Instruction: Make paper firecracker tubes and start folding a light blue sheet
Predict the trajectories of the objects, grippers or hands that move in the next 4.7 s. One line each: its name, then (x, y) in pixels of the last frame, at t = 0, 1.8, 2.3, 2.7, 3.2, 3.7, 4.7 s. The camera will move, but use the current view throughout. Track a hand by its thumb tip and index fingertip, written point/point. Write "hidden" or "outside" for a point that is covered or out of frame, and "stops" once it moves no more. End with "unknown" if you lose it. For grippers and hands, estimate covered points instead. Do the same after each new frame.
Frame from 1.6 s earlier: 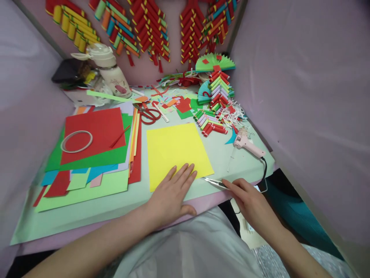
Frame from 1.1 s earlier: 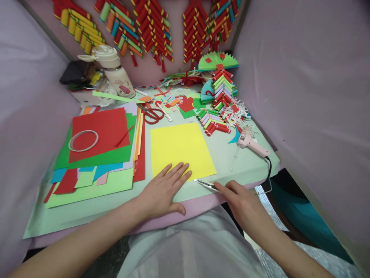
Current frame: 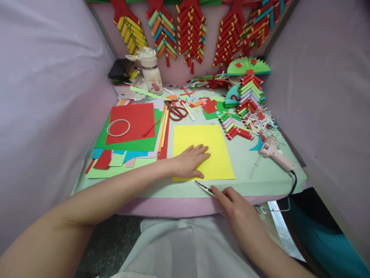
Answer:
craft knife: (209, 192) (180, 150) (138, 124) (133, 130) stops
yellow paper sheet: (202, 151) (202, 151) (202, 151) (202, 151) (202, 151) (171, 138) (111, 111)
narrow yellow paper strip: hidden hidden hidden hidden (215, 153) (215, 165) (186, 167)
right hand: (229, 204)/(212, 188) (187, 164)/(180, 152) (137, 139)/(135, 131) (114, 160)/(107, 149) (207, 157)/(201, 160) (214, 157)/(210, 162) (183, 157)/(180, 165)

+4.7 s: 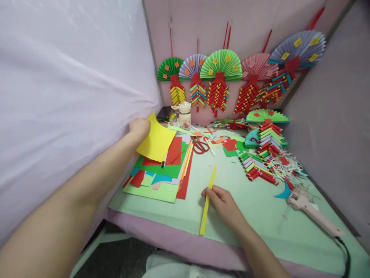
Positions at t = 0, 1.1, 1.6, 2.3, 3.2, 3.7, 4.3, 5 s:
narrow yellow paper strip: (208, 198) (209, 176) (211, 175) (231, 185) (229, 185) (239, 192) (231, 187) (231, 187)
small red paper tassel with thin stem: (176, 158) (176, 158) (182, 153) (209, 153) (212, 157) (219, 161) stops
pink hot glue gun: (309, 210) (309, 210) (309, 210) (309, 210) (309, 210) (309, 210) (309, 210) (328, 203)
left hand: (146, 125)/(146, 128) (202, 153)/(202, 152) (183, 153)/(184, 154) (209, 156)/(208, 158) (212, 160)/(211, 161) (217, 165)/(217, 165) (216, 163)/(212, 161) (217, 165)/(212, 162)
right hand: (206, 188)/(202, 195) (205, 163)/(202, 167) (205, 165)/(202, 167) (226, 172)/(228, 181) (221, 170)/(221, 168) (221, 167)/(220, 170) (281, 181)/(279, 177) (324, 209)/(334, 200)

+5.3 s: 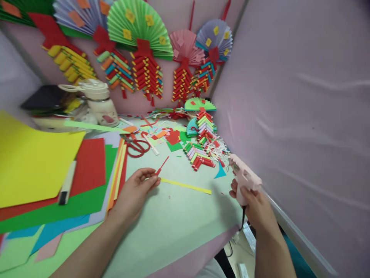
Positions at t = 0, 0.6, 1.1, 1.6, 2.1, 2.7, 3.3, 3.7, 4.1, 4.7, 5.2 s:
small red paper tassel with thin stem: (161, 168) (162, 175) stops
pink hot glue gun: (245, 178) (194, 193) (193, 194) (192, 194) (193, 193) (194, 193) (195, 194) (195, 194) (195, 194) (198, 194) (200, 195)
left hand: (160, 176)/(154, 172) (159, 181)/(156, 177) (160, 182)/(158, 179) (160, 182)/(159, 179) (160, 181)/(158, 178) (160, 179)/(158, 179) (164, 182)/(163, 182) (163, 181)/(163, 182) (164, 182)/(164, 182) (162, 183)/(163, 183) (160, 185)/(160, 186)
right hand: (239, 184)/(233, 180) (191, 200)/(185, 201) (189, 204)/(188, 216) (189, 203)/(184, 209) (189, 203)/(185, 210) (190, 203)/(185, 207) (190, 203)/(185, 209) (190, 204)/(185, 209) (191, 205)/(186, 212) (194, 205)/(188, 207) (195, 205)/(190, 214)

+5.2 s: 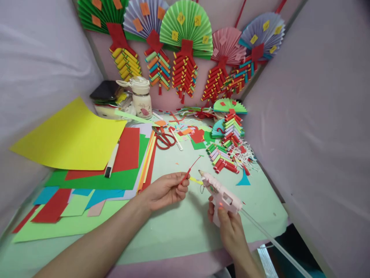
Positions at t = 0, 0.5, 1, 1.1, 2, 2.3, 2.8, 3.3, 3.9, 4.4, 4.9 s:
narrow yellow paper strip: (199, 182) (199, 182) (199, 182) (205, 185) (188, 176) (184, 168) (185, 168) (186, 169) (192, 181) (187, 168) (187, 169)
small red paper tassel with thin stem: (190, 169) (191, 169) (180, 160) (178, 159) (180, 161) (181, 165) (181, 168) stops
pink hot glue gun: (223, 198) (262, 188) (259, 192) stops
left hand: (186, 178)/(185, 179) (188, 173)/(186, 172) (179, 164)/(173, 161) (177, 163)/(171, 160) (178, 166)/(175, 163) (181, 168)/(178, 165) (182, 170)/(180, 167) (182, 171)/(179, 165) (182, 170)/(175, 162) (181, 169)/(177, 169) (181, 172)/(178, 171)
right hand: (218, 206)/(210, 213) (263, 195)/(267, 186) (209, 181)/(207, 174) (189, 178)/(187, 176) (185, 168)/(188, 164) (186, 167)/(192, 162) (185, 167)/(192, 162) (186, 168)/(192, 163) (186, 169)/(192, 163) (187, 168)/(193, 164) (189, 168)/(194, 165)

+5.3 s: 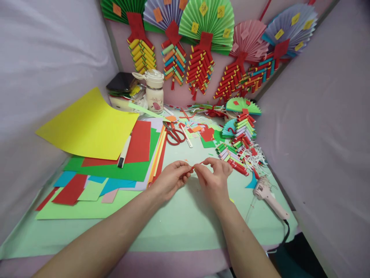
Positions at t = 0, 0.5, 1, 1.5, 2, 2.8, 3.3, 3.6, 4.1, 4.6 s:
narrow yellow paper strip: (194, 169) (194, 170) (196, 171) (196, 165) (197, 166) (200, 178) (212, 175) stops
small red paper tassel with thin stem: (193, 168) (193, 169) (194, 168) (195, 165) (197, 163) (200, 178) (198, 176) stops
left hand: (193, 167)/(189, 167) (194, 168)/(191, 170) (193, 170)/(196, 170) (192, 165)/(192, 166) (195, 167)/(193, 166) (199, 184)/(200, 182) (200, 173)/(197, 169) (199, 170)/(196, 168) (200, 173)/(200, 173) (197, 173)/(199, 174)
right hand: (201, 168)/(195, 168) (199, 169)/(195, 169) (199, 169)/(196, 166) (199, 165)/(199, 165) (200, 165)/(199, 167) (201, 177)/(197, 174) (202, 173)/(203, 176) (202, 171)/(202, 171) (203, 172)/(202, 175) (202, 173)/(201, 176)

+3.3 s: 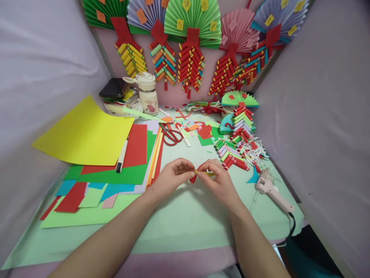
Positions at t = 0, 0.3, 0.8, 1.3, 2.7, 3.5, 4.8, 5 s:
narrow yellow paper strip: (208, 174) (208, 172) (209, 174) (208, 174) (178, 141) (175, 139) (180, 149) (181, 149)
small red paper tassel with thin stem: (194, 175) (194, 171) (195, 172) (195, 172) (171, 153) (169, 150) (175, 154) (175, 155)
red-handled scissors: (169, 134) (169, 134) (169, 134) (169, 134) (170, 134) (198, 159) (195, 171) (196, 172)
left hand: (196, 172)/(193, 169) (195, 169)/(191, 168) (196, 173)/(196, 172) (193, 173)/(196, 173) (170, 153)/(169, 156) (167, 150)/(167, 150) (175, 153)/(175, 154) (174, 153)/(175, 154)
right hand: (198, 172)/(199, 175) (198, 171)/(198, 170) (199, 170)/(198, 174) (199, 172)/(198, 175) (178, 145)/(176, 145) (199, 167)/(201, 166) (192, 180)/(195, 174) (193, 179)/(195, 176)

